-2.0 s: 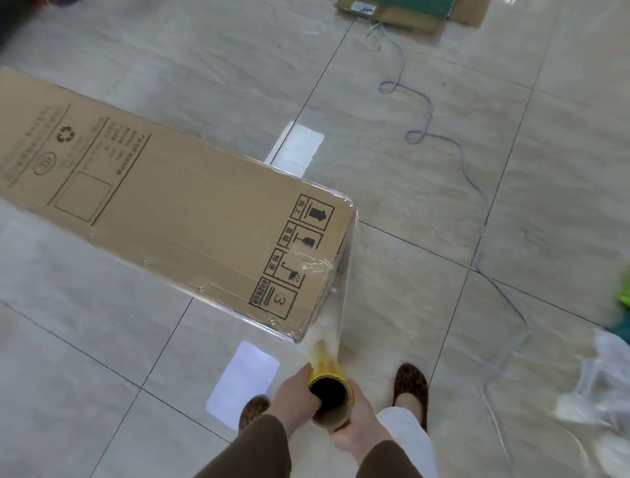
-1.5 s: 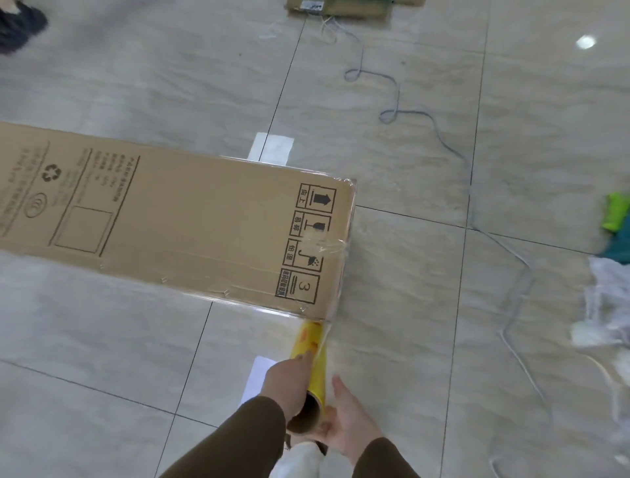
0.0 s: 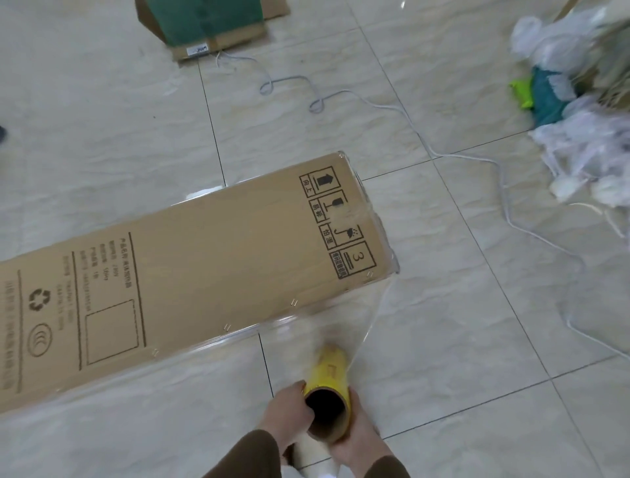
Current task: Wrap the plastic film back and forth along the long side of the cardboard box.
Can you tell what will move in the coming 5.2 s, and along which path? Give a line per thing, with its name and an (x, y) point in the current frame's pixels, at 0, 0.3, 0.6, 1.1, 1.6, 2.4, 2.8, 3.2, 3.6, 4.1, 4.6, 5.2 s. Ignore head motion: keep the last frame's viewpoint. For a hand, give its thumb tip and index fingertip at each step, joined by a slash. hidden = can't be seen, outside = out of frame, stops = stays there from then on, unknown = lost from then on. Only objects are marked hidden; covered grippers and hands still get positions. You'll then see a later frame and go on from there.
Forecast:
yellow roll of plastic film: (329, 391) (292, 402) (257, 405) (215, 397) (186, 410) (146, 412) (146, 421) (140, 421) (144, 420) (145, 423) (147, 428) (161, 422)
left hand: (302, 406)/(308, 385) (268, 395)/(280, 385) (240, 387)/(258, 376) (192, 391)/(212, 379) (167, 395)/(197, 380) (131, 395)/(154, 385) (135, 399)/(159, 390) (135, 397)/(159, 394) (143, 392)/(155, 390) (143, 391)/(158, 393) (143, 399)/(159, 398) (147, 400)/(175, 387)
right hand: (345, 387)/(318, 404) (306, 412)/(293, 417) (277, 393)/(249, 398) (208, 421)/(200, 419) (202, 405)/(176, 407) (134, 428)/(129, 416) (168, 407)/(145, 408) (143, 399)/(158, 385) (132, 425)/(160, 386) (148, 404)/(163, 405) (144, 410)/(162, 439) (197, 396)/(192, 380)

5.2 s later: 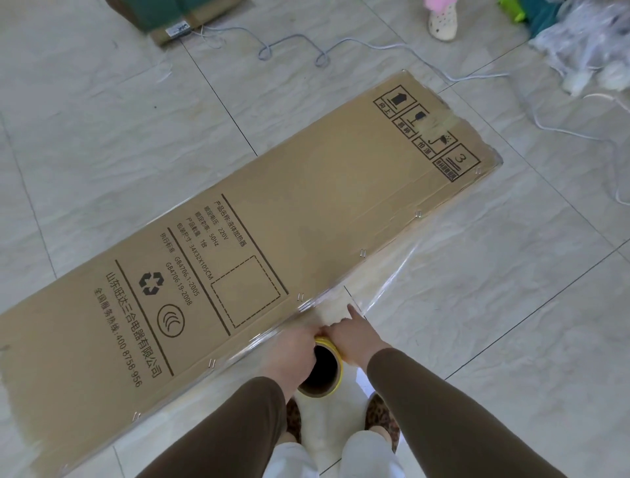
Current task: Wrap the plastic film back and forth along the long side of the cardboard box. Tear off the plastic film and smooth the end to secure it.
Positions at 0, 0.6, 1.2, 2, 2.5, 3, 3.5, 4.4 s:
yellow roll of plastic film: (321, 366) (330, 370) (328, 372) (328, 369) (327, 365) (326, 362) (328, 363) (335, 378)
left hand: (305, 346)/(322, 330) (311, 350)/(326, 337) (330, 365)/(336, 334) (328, 334)/(332, 343) unknown
right hand: (344, 334)/(325, 326) (359, 346)/(352, 349) (359, 345)/(336, 310) (349, 337)/(338, 335) (373, 358)/(360, 352) (340, 335)/(324, 314) (347, 331)/(347, 332) (360, 321)/(340, 317)

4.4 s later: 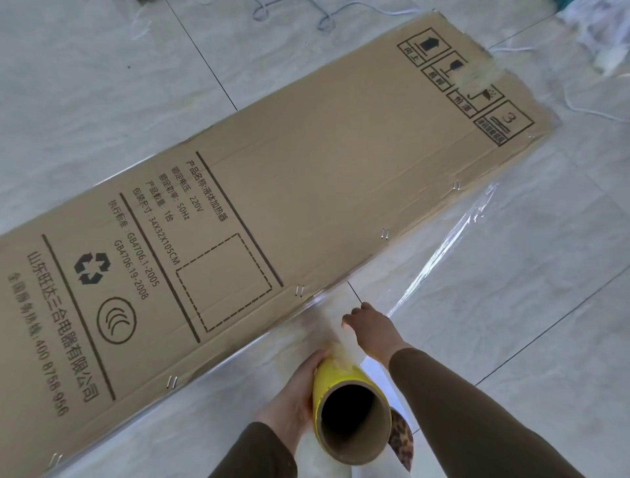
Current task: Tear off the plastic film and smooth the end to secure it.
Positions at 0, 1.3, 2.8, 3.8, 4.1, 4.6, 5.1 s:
yellow roll of plastic film: (348, 406) (385, 405) stops
left hand: (333, 352)/(348, 362) (395, 300)/(392, 305) (391, 282)/(386, 300) (358, 264)/(366, 262) (344, 285)/(364, 272) (348, 273)/(362, 261) (287, 317)/(303, 313)
right hand: (369, 324)/(344, 318) (373, 348)/(364, 340) (381, 311)/(372, 312) (342, 282)/(334, 285) (396, 245)/(365, 249) (403, 238)/(370, 234) (432, 226)/(407, 241)

